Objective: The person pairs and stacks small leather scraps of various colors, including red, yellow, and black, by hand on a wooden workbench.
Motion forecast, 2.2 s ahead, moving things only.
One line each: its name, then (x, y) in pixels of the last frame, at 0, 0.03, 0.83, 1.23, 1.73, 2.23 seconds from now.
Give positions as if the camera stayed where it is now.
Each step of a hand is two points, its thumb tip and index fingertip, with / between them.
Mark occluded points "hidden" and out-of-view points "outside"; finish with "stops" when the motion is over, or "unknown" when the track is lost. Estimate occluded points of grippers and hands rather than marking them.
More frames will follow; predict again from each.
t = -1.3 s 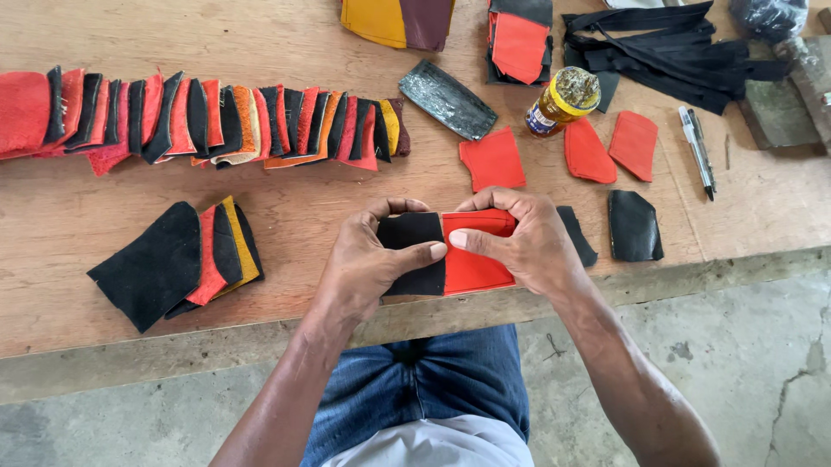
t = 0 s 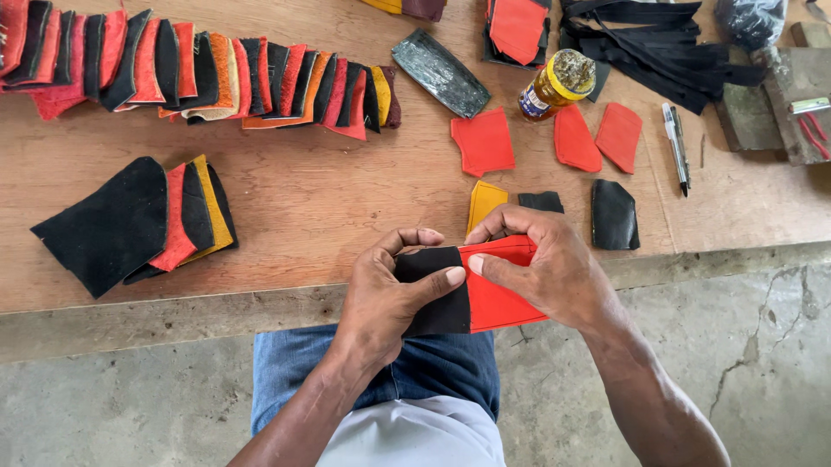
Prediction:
left hand: (459, 273)/(440, 242) (459, 272)/(440, 242) (457, 268)/(439, 234) (444, 264)/(441, 234) (447, 259)/(452, 223) (452, 263)/(449, 213)
right hand: (474, 263)/(474, 249) (474, 263)/(474, 250) (472, 259)/(478, 258) (465, 264)/(468, 258) (464, 255)/(463, 254) (462, 277)/(468, 261)

